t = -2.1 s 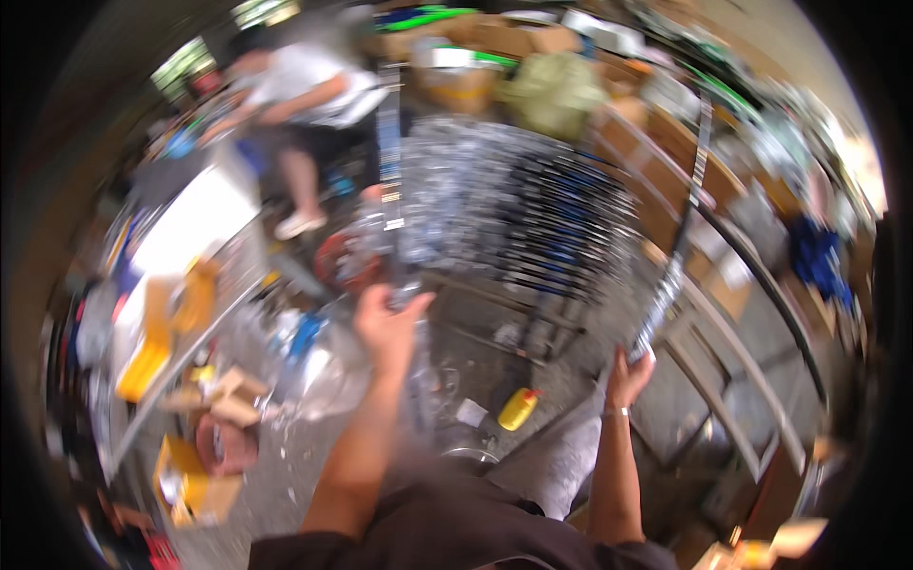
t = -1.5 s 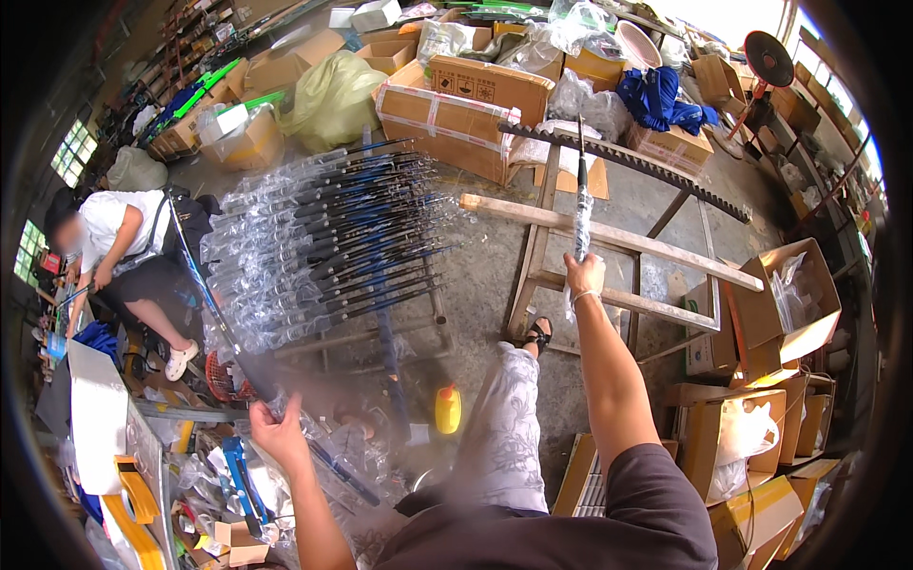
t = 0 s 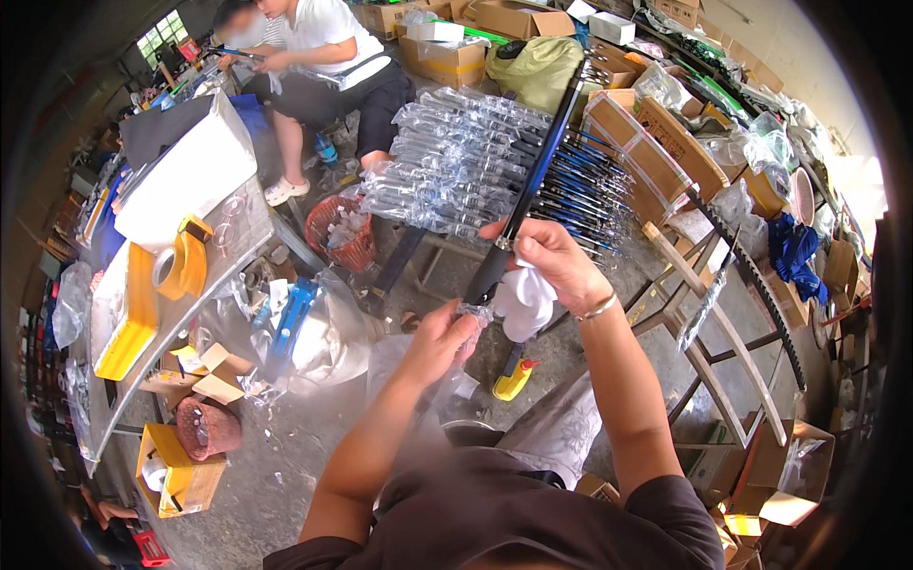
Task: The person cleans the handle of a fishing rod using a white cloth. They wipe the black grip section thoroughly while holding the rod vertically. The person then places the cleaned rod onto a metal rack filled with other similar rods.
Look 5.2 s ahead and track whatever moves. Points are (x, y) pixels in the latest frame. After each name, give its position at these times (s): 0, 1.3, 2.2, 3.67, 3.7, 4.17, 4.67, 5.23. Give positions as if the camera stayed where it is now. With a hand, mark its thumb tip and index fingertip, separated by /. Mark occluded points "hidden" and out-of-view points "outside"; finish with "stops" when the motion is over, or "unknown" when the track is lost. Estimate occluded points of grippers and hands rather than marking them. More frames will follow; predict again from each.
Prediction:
black and blue fishing rod with plastic-sleeved handle: (495, 262) (514, 333) (454, 247) (472, 246) (476, 246) (484, 256) (490, 260) (504, 261)
white cloth: (524, 301) (504, 371) (510, 357) (518, 312) (516, 304) (506, 281) (509, 281) (520, 280)
left hand: (473, 315)/(481, 321) (494, 382)/(486, 375) (457, 300)/(448, 301) (487, 307)/(465, 300) (488, 309)/(466, 302) (492, 322)/(465, 316) (497, 327)/(470, 322) (498, 326)/(476, 319)
right hand: (523, 242)/(487, 236) (526, 313)/(507, 312) (512, 303)/(500, 294) (497, 280)/(510, 244) (494, 272)/(509, 231) (477, 263)/(488, 233) (490, 256)/(502, 246) (490, 267)/(505, 244)

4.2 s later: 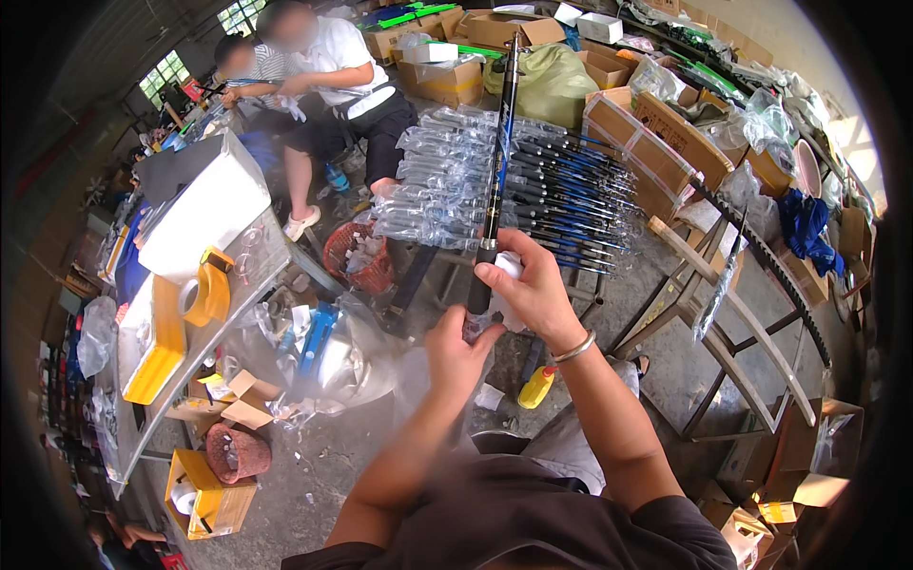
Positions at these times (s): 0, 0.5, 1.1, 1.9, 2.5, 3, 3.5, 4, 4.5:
black and blue fishing rod with plastic-sleeved handle: (485, 264) (491, 267) (504, 267) (501, 272) (504, 273) (510, 281) stops
white cloth: (506, 285) (510, 284) (521, 283) (519, 309) (520, 313) (528, 307) stops
left hand: (500, 327)/(474, 323) (505, 331)/(479, 328) (506, 330)/(484, 325) (496, 337)/(485, 324) (499, 340)/(487, 329) (500, 339)/(480, 337) (500, 341)/(481, 338) (504, 343)/(493, 338) (502, 343)/(497, 334)
right hand: (476, 270)/(486, 242) (488, 262)/(500, 252) (490, 273)/(504, 251) (511, 266)/(493, 256) (511, 270)/(500, 256) (509, 277)/(517, 265) (503, 283)/(519, 269) (505, 283)/(520, 272) (511, 286)/(515, 265)

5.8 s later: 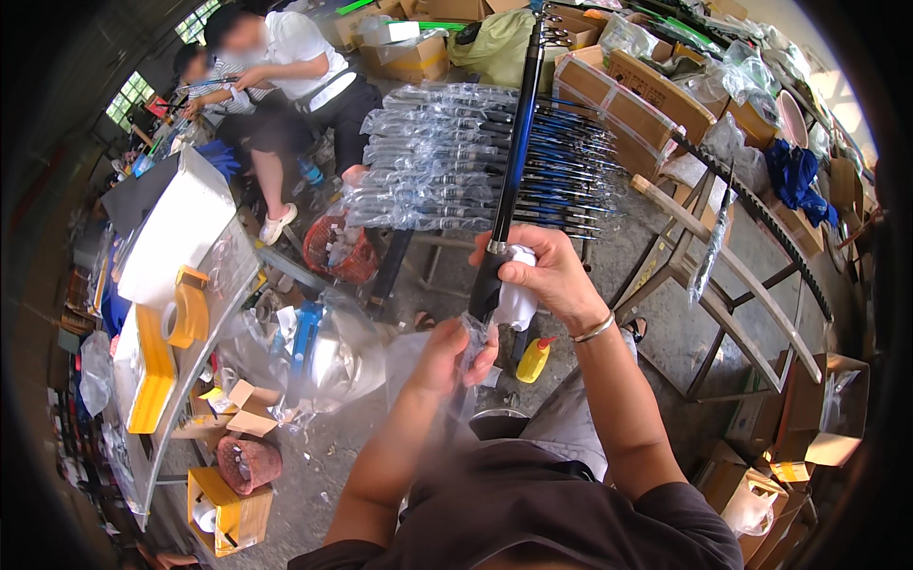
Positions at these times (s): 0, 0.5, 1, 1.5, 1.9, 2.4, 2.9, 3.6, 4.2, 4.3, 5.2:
black and blue fishing rod with plastic-sleeved handle: (492, 265) (497, 267) (501, 257) (505, 261) (506, 261) (511, 263) (495, 255) (505, 260) (509, 262) stops
white cloth: (516, 292) (520, 291) (519, 295) (522, 297) (521, 300) (526, 294) (533, 294) (498, 259) (504, 260) (507, 261) (507, 270)
left hand: (460, 328)/(491, 341) (468, 329)/(494, 342) (493, 320)/(483, 315) (492, 315)/(470, 307) (496, 321)/(482, 310) (494, 320)/(479, 310) (482, 312)/(466, 303) (486, 318)/(474, 306) (494, 324)/(483, 313) (497, 326)/(486, 315) (498, 334)/(507, 340)
right hand: (496, 273)/(482, 247) (507, 264)/(490, 246) (504, 255)/(493, 248) (494, 262)/(493, 253) (498, 258)/(498, 260) (500, 256)/(515, 254) (547, 267)/(555, 245) (512, 244)/(528, 248) (524, 255)/(539, 257) (528, 256)/(543, 258) (533, 252)/(541, 244)

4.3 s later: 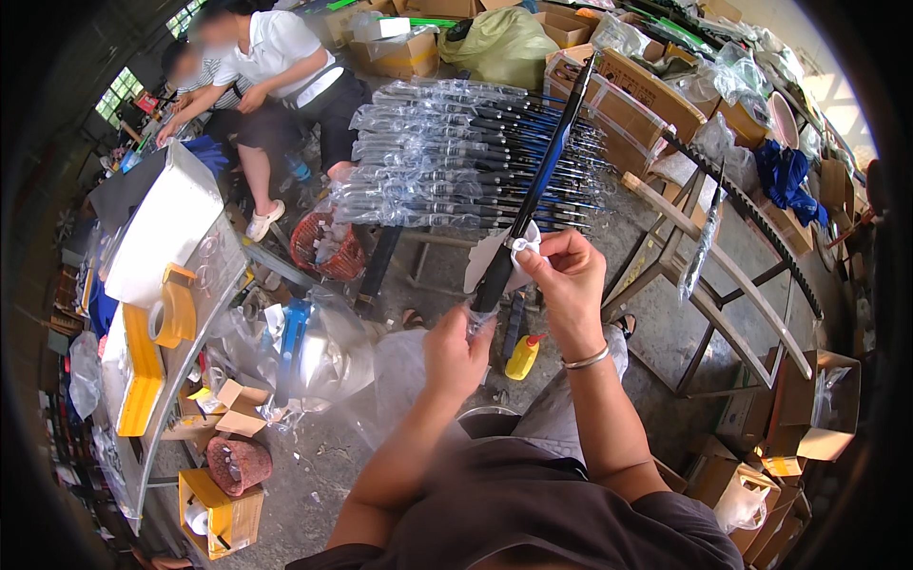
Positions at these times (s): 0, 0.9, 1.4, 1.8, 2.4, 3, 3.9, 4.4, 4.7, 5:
black and blue fishing rod with plastic-sleeved handle: (504, 261) (506, 264) (499, 252) (484, 246) (442, 229) (453, 237) (478, 240) (489, 242) (490, 243) (491, 250)
white cloth: (499, 258) (499, 266) (513, 273) (512, 267) (523, 294) (506, 255) (520, 239) (524, 246) (528, 251) (528, 256)
left hand: (489, 323)/(478, 312) (491, 331)/(499, 337) (478, 313)/(467, 308) (469, 302)/(456, 291) (440, 286)/(457, 295) (445, 302)/(468, 309) (467, 307)/(483, 317) (483, 314)/(488, 323) (483, 315)/(484, 322) (486, 321)/(478, 322)
right hand: (521, 253)/(536, 254) (527, 248)/(534, 240) (519, 242)/(534, 240) (525, 244)/(540, 243) (540, 243)/(527, 238) (480, 220)/(491, 209) (503, 230)/(503, 219) (514, 235)/(512, 222) (519, 243)/(516, 226) (524, 246)/(521, 231)

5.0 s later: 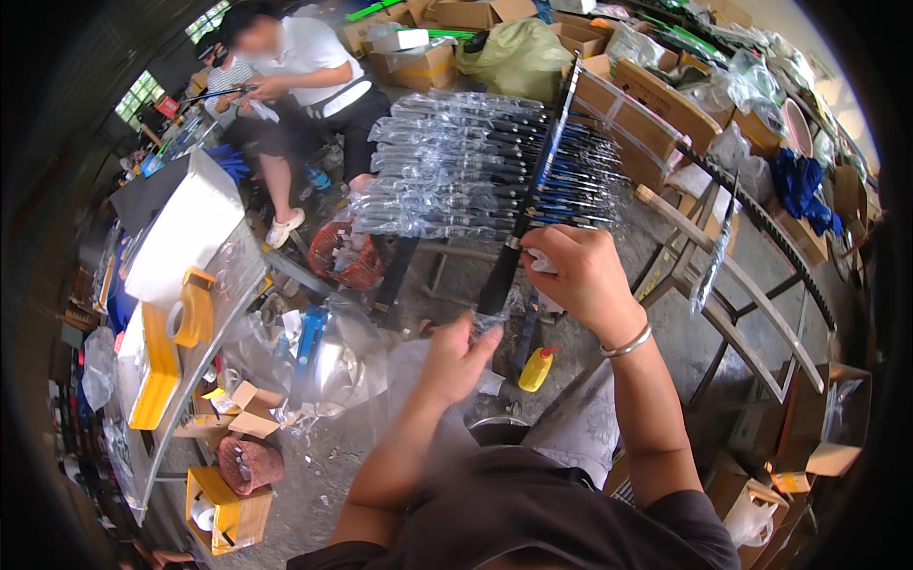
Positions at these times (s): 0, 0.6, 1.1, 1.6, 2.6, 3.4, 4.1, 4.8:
black and blue fishing rod with plastic-sleeved handle: (506, 264) (519, 266) (521, 271) (518, 275) (510, 276) (471, 263) (475, 271) (487, 263)
white cloth: (541, 271) (553, 276) (549, 279) (546, 286) (544, 289) (537, 298) (512, 285) (499, 278)
left hand: (499, 332)/(492, 333) (511, 335)/(499, 332) (513, 340)/(500, 333) (512, 346)/(504, 345) (503, 344)/(505, 354) (466, 324)/(481, 338) (456, 337)/(478, 352) (479, 322)/(488, 335)
right hand: (537, 260)/(535, 246) (540, 265)/(542, 251) (540, 267)/(543, 255) (535, 270)/(539, 259) (534, 271)/(534, 258) (543, 288)/(551, 269) (508, 265)/(517, 254) (502, 254)/(506, 248)

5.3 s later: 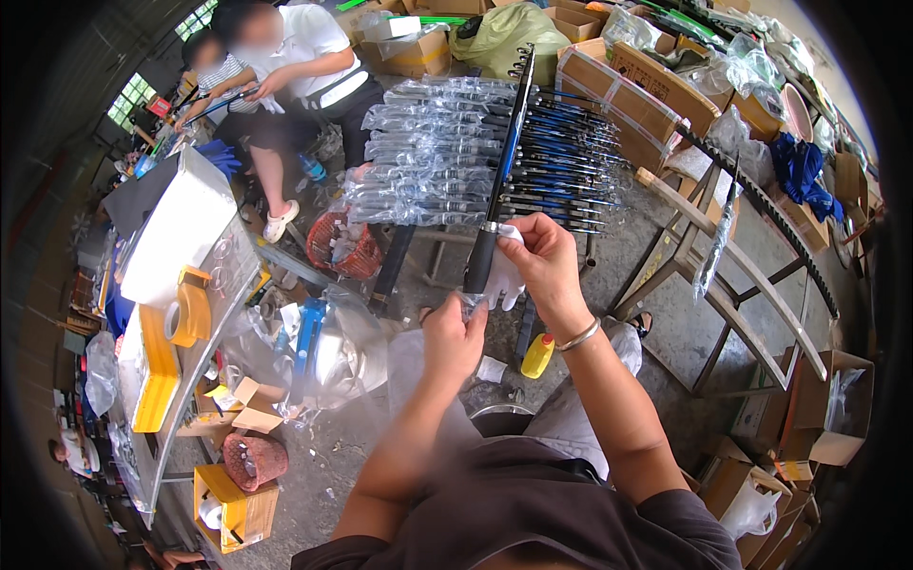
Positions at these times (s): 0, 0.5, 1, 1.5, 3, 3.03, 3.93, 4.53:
black and blue fishing rod with plastic-sleeved handle: (485, 245) (437, 216) (461, 206) (463, 210) (767, 213) (776, 211) (736, 220) (733, 229)
white cloth: (504, 271) (543, 320) (531, 407) (533, 406) (680, 389) (689, 390) (703, 323) (698, 385)
left hand: (486, 307)/(475, 311) (441, 258)/(458, 267) (468, 241)/(489, 246) (468, 242)/(491, 246) (468, 298)/(457, 262) (455, 304)/(443, 270) (427, 352)/(423, 333) (449, 286)/(445, 266)
right hand: (501, 239)/(505, 233) (542, 289)/(537, 276) (492, 389)/(508, 362) (496, 387)/(511, 367) (685, 347)/(687, 342) (696, 343)/(697, 340) (709, 282)/(708, 291) (717, 367)/(717, 363)

